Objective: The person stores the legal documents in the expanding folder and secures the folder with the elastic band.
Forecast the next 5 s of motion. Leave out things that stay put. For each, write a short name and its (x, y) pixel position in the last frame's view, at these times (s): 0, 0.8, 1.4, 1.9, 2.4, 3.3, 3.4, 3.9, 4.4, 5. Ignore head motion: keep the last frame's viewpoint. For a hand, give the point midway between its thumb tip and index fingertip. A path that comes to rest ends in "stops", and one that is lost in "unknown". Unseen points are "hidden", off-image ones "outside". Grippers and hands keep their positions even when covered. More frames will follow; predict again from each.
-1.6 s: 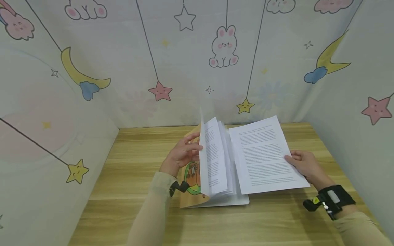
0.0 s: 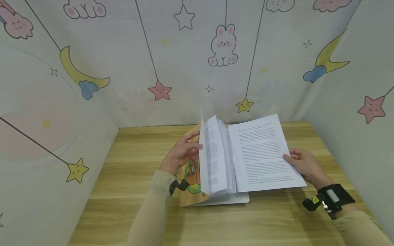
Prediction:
printed white document sheet: (264, 154) (264, 153) (260, 155) (256, 157) stops
right hand: (278, 153) (278, 154) (274, 154) (270, 155) (267, 154) stops

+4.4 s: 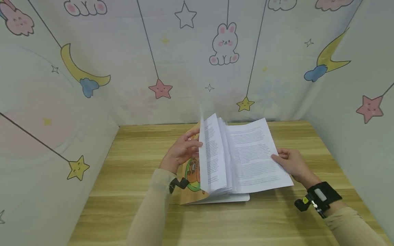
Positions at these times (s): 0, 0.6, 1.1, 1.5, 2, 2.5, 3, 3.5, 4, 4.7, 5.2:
printed white document sheet: (255, 156) (254, 154) (253, 153) (254, 153) (254, 154) (253, 154) (251, 155) (250, 155) (247, 156) (246, 157) (243, 157)
right hand: (266, 154) (266, 154) (265, 153) (266, 153) (265, 154) (263, 154) (260, 153) (257, 154) (252, 154) (250, 154) (246, 155)

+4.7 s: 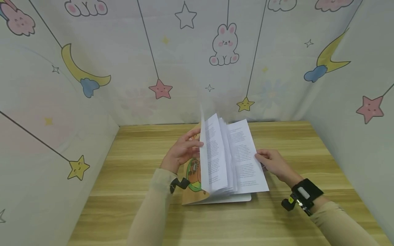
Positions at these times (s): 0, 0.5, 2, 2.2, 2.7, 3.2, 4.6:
printed white document sheet: (246, 156) (243, 156) (240, 161) (240, 161) (239, 161) (237, 162) hidden
left hand: (201, 136) (201, 136) (202, 136) (202, 136) (202, 137) (202, 136) (210, 139)
right hand: (249, 154) (246, 155) (237, 158) (236, 158) (235, 155) (233, 158) (235, 161)

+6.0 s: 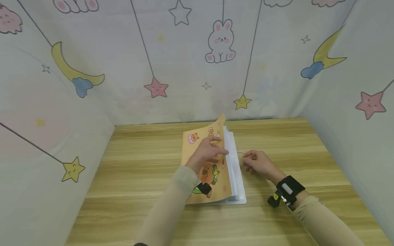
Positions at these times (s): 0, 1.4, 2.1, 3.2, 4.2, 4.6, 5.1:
left hand: (221, 145) (205, 156) (205, 165) stops
right hand: (238, 158) (247, 155) (245, 156) (231, 156) (218, 160) stops

